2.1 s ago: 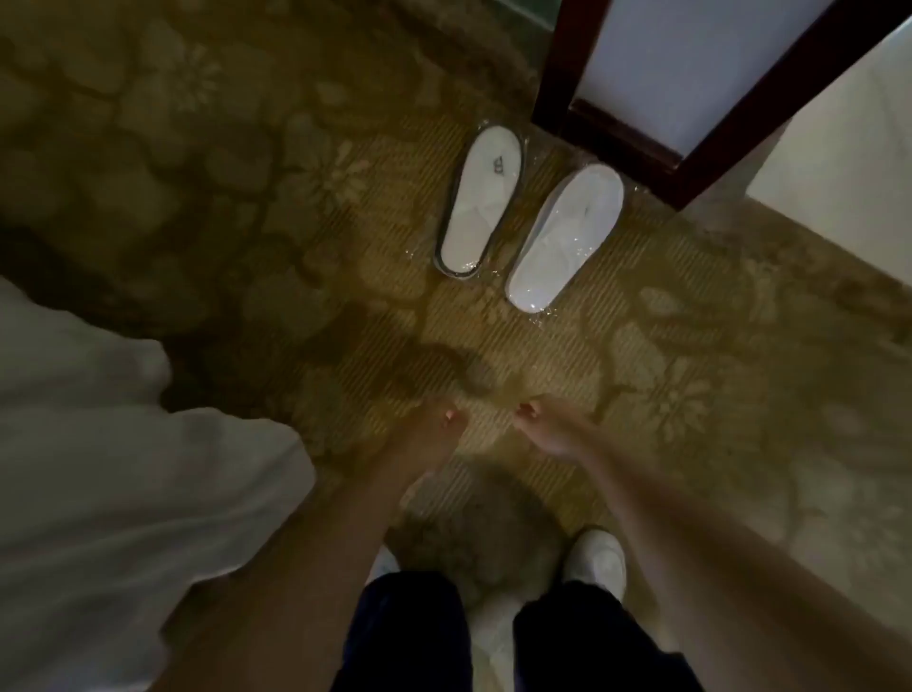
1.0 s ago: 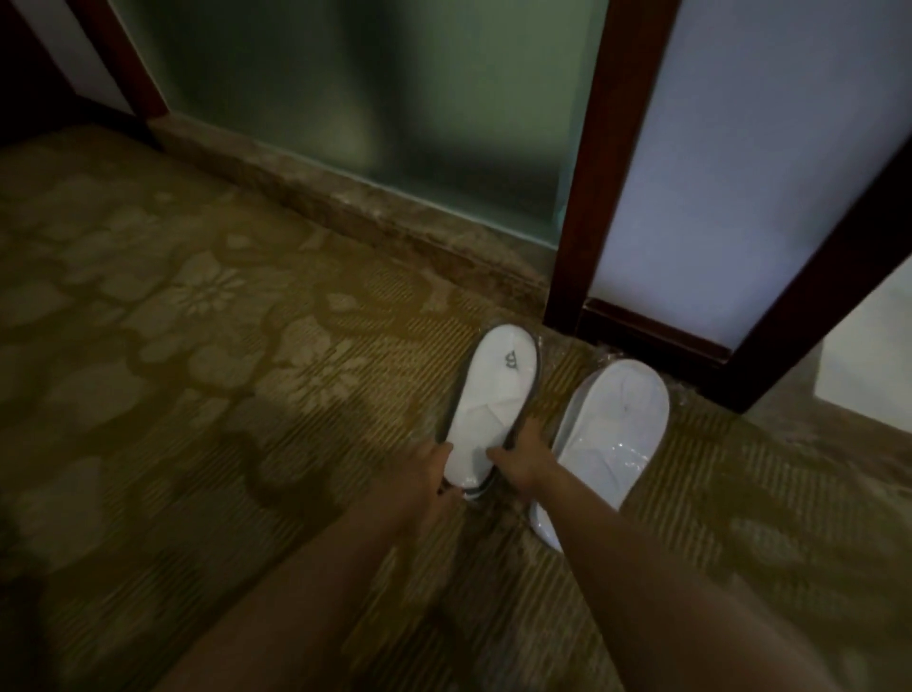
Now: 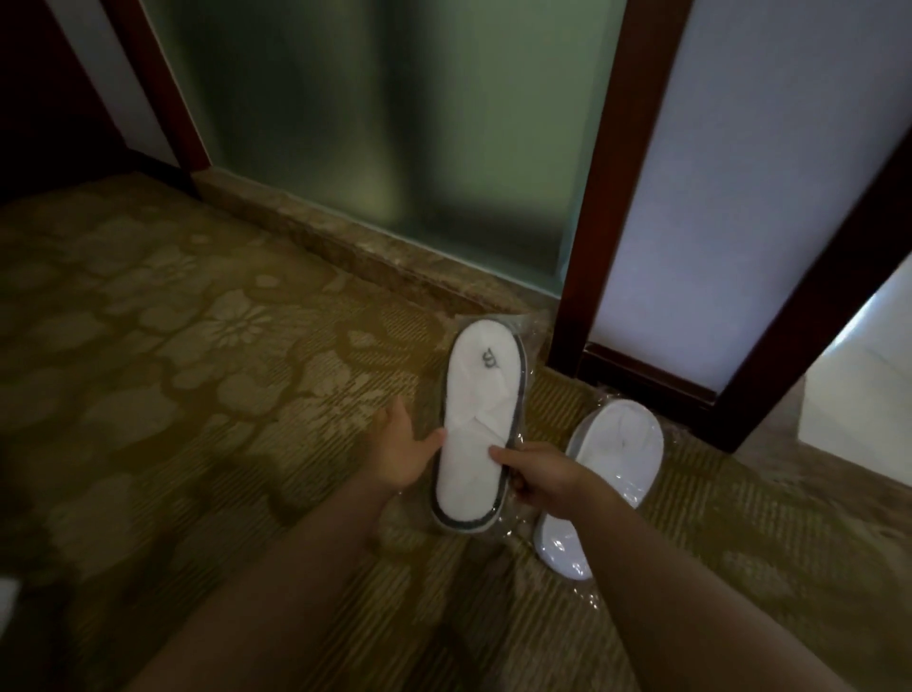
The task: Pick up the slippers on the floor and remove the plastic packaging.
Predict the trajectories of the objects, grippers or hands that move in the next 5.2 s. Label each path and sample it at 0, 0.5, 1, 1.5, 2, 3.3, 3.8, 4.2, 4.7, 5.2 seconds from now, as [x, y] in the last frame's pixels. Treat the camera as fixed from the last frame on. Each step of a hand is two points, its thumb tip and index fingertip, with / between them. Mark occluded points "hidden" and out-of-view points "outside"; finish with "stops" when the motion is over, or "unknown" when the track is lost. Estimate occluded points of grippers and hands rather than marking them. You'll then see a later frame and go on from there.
white slipper with dark trim: [479, 424] [449, 423] [408, 456] [395, 474] [389, 490] [407, 506] [421, 475] [409, 493] [426, 465] [457, 356]
white slipper with dark trim: hidden hidden hidden hidden [405, 403] [396, 486] [411, 457] [395, 472] hidden hidden
clear plastic bag: [479, 424] [449, 419] [413, 448] [406, 459] [403, 475] [412, 495] [424, 469] [412, 485] [429, 459] [457, 354]
left hand: [444, 425]/[411, 407] [434, 358]/[418, 355] [412, 364]/[400, 360] [430, 389]/[411, 376] [429, 426]/[409, 397] [436, 454]/[438, 441] [444, 431]/[441, 425] [431, 455]/[431, 445] [439, 423]/[417, 398] [411, 380]/[391, 399]
right hand: [486, 454]/[486, 460] [469, 464]/[472, 438] [516, 370]/[517, 318] [563, 335]/[555, 343] [593, 405]/[582, 392] [518, 436]/[508, 420] [519, 410]/[522, 379] [515, 413]/[512, 412] [514, 415]/[514, 423] [566, 383]/[560, 390]

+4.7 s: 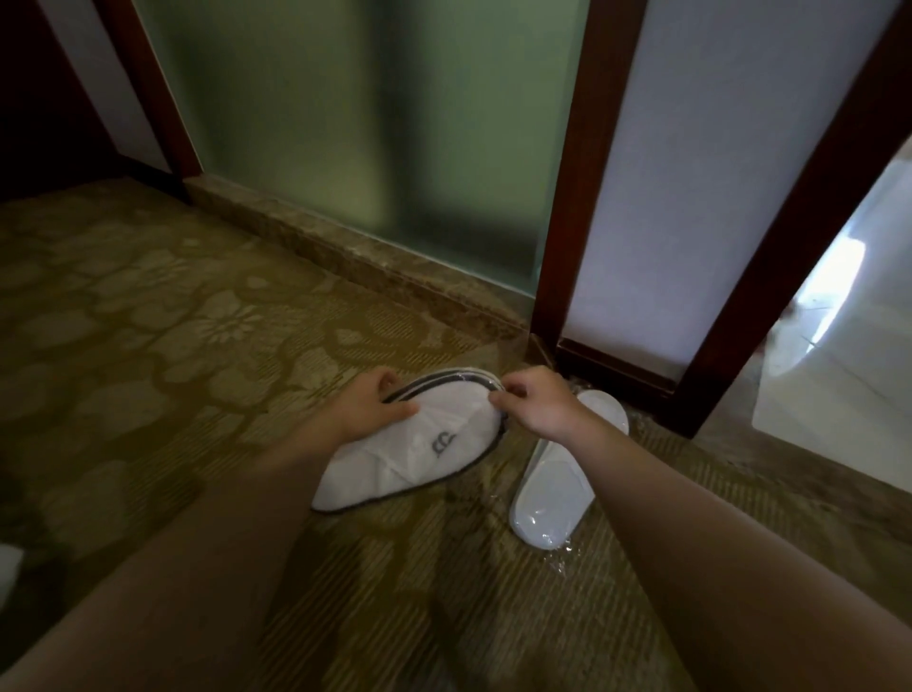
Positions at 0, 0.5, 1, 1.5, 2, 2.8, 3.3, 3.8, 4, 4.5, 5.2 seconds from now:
white slipper with dark trim: [409, 445] [438, 344] [426, 353] [454, 361] [515, 373] [552, 383] [573, 358] [558, 371] [562, 375] [562, 388] [507, 402]
clear plastic bag: [412, 439] [438, 344] [391, 346] [383, 351] [386, 358] [335, 365] [347, 371] [410, 402] [409, 425] [436, 432] [448, 416]
left hand: [420, 403]/[401, 382] [395, 363]/[377, 384] [330, 332]/[318, 347] [331, 346]/[332, 360] [320, 354]/[321, 362] [278, 374]/[265, 383] [321, 381]/[304, 387] [387, 423]/[357, 412] [403, 475]/[427, 447] [449, 453]/[459, 468] [446, 392]/[438, 408]
right hand: [487, 393]/[488, 402] [534, 366]/[530, 374] [546, 347]/[530, 366] [555, 345]/[552, 352] [615, 367]/[616, 382] [642, 383]/[655, 405] [615, 390]/[642, 402] [605, 411]/[615, 414] [609, 416]/[615, 420] [611, 428]/[616, 431] [599, 383]/[606, 383]

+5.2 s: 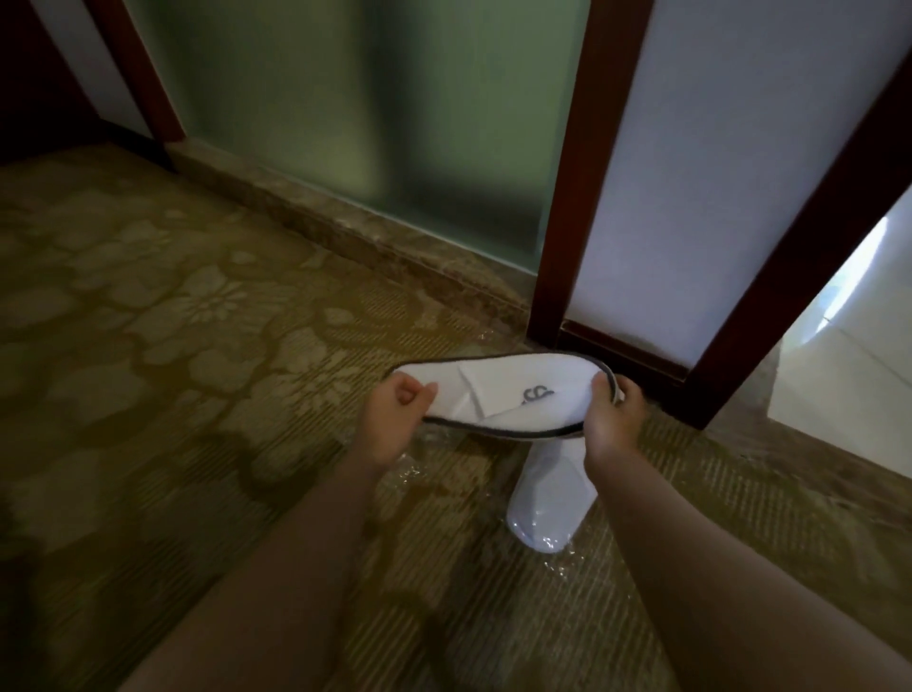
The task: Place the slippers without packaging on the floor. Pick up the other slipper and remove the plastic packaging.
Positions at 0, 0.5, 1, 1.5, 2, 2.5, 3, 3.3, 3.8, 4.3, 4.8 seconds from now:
white slipper with dark trim: [502, 395] [336, 491] [206, 539] [202, 580] [266, 604] [229, 634] [259, 604] stops
white slipper with dark trim: hidden hidden hidden [198, 517] [189, 561] [206, 547] [181, 549] [202, 531] stops
all-white slipper: [556, 485] [556, 485] [556, 485] [556, 485] [556, 485] [556, 485] [556, 485] [556, 485] [556, 485] [575, 462] [577, 469]
clear plastic bag: [556, 488] [556, 488] [556, 488] [556, 488] [556, 488] [556, 488] [556, 488] [556, 488] [556, 488] [574, 465] [577, 471]
left hand: [434, 383]/[425, 401] [325, 409]/[328, 395] [210, 461]/[166, 502] [170, 507]/[185, 532] [142, 512]/[145, 537] [184, 515]/[153, 519] [243, 496]/[232, 483] [338, 453]/[325, 472] [533, 420]/[517, 425] [540, 477]/[517, 457] [553, 459]/[543, 476]
right hand: [604, 374]/[612, 373] [424, 346]/[431, 348] [300, 400]/[331, 398] [285, 462]/[301, 465] [347, 507]/[351, 506] [310, 528]/[323, 516] [333, 505]/[347, 497] [410, 453]/[413, 468] [555, 432]/[542, 442] [597, 467]/[614, 466] [587, 458]/[595, 473]

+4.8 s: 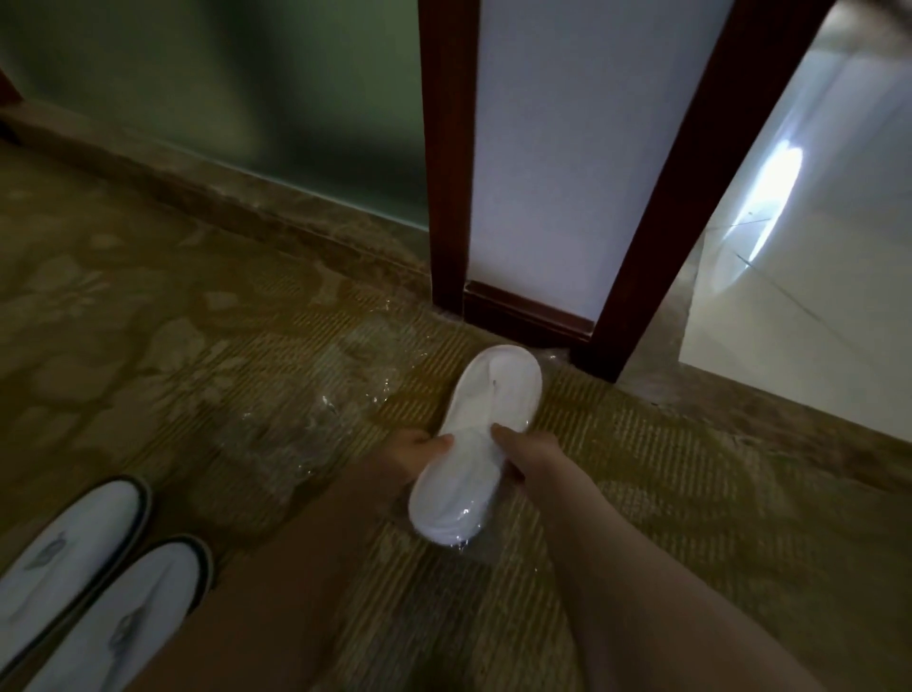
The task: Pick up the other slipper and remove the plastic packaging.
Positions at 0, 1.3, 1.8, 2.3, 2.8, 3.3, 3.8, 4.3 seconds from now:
all-white slipper: [477, 444] [218, 430] [205, 458] [180, 490] [167, 498] [189, 502] [200, 508] [200, 510]
clear plastic bag: [477, 447] [221, 430] [211, 457] [191, 487] [166, 502] [189, 498] [220, 491] [204, 500]
left hand: [453, 436]/[444, 456] [120, 294]/[142, 305] [133, 298]/[164, 323] [166, 320]/[204, 348] [166, 320]/[201, 360] [195, 340]/[229, 349] [217, 358]/[245, 354] [237, 391]/[252, 381]
right hand: [488, 430]/[503, 443] [345, 312]/[369, 256] [290, 329]/[292, 245] [283, 307]/[303, 251] [299, 294]/[302, 278] [353, 267]/[337, 289] [432, 297]/[417, 307] [307, 348]/[306, 333]

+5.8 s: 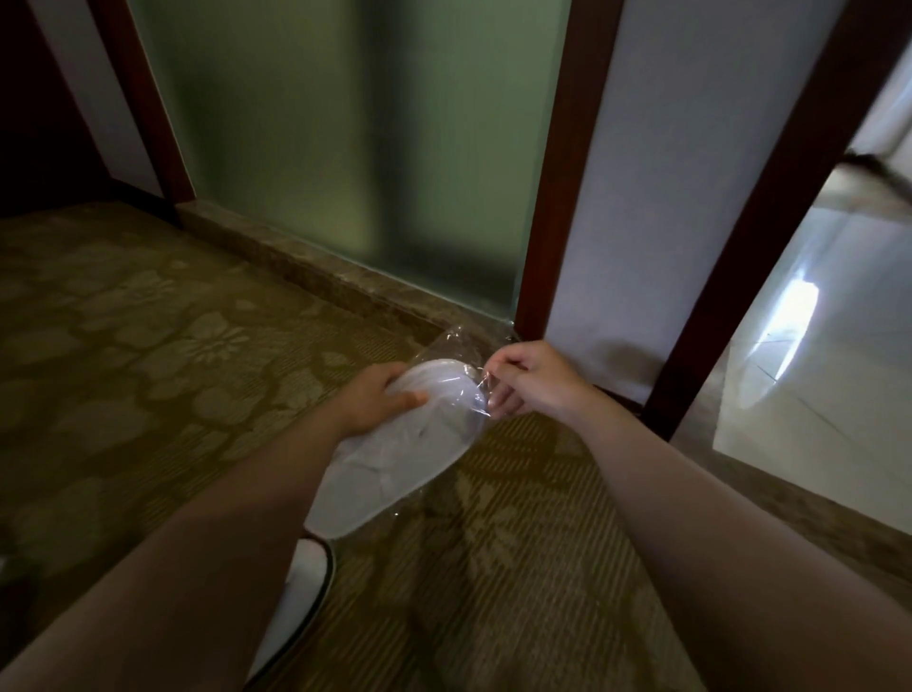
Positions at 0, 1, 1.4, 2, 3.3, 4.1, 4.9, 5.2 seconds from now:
all-white slipper: [399, 449] [415, 443] [438, 386] [459, 365] [540, 387] [630, 396] [622, 375] [621, 373]
all-white slipper: hidden hidden hidden hidden hidden [610, 412] [601, 395] [601, 393]
clear plastic bag: [408, 439] [419, 436] [441, 386] [458, 368] [469, 381] [414, 386] [466, 388] [467, 407]
left hand: [427, 392]/[425, 381] [435, 394]/[430, 363] [405, 389]/[359, 347] [376, 339]/[370, 353] [367, 377]/[369, 377] [334, 382]/[336, 386] [458, 387]/[462, 381] [459, 414]/[471, 411]
right hand: [491, 365]/[482, 382] [483, 394]/[484, 406] [539, 384]/[528, 397] [558, 397]/[553, 410] [652, 385]/[646, 397] [718, 433]/[722, 454] [675, 432]/[678, 440] [672, 429]/[675, 436]

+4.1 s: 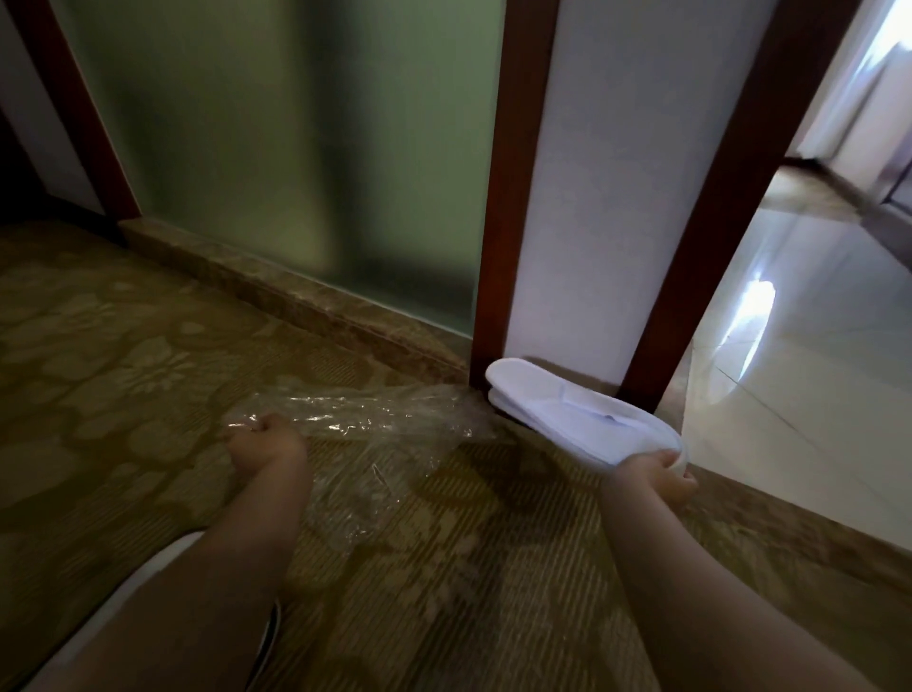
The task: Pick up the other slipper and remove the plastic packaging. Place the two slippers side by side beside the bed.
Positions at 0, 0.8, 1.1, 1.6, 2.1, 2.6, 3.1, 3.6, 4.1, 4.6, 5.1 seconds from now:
all-white slipper: [587, 415] [578, 393] [577, 391] [556, 416] [568, 438] [555, 431] [499, 456] [404, 536] [387, 491] [420, 541] outside
all-white slipper: [567, 432] [559, 415] [558, 412] [539, 437] [553, 459] [540, 454] [490, 497] [416, 475] [348, 454] [342, 558] outside
clear plastic bag: [363, 414] [416, 415] [418, 435] [466, 501] [466, 535] stops
left hand: [270, 416]/[275, 419] [406, 415]/[408, 409] [408, 444]/[420, 441] [459, 554]/[484, 587] [514, 589]/[537, 668] [533, 564]/[538, 673] [432, 444]/[431, 466] [419, 453]/[425, 475] [366, 426]/[367, 442] [322, 486]/[306, 500] [209, 627]/[200, 680]
right hand: [675, 452]/[681, 472] [633, 452]/[637, 459] [629, 448]/[634, 454] [608, 472]/[618, 478] [630, 479]/[636, 488] [635, 456]/[645, 467] [592, 413]/[589, 425] [475, 395]/[471, 417] [399, 437]/[407, 447] [428, 483]/[440, 489] [388, 609]/[408, 627]

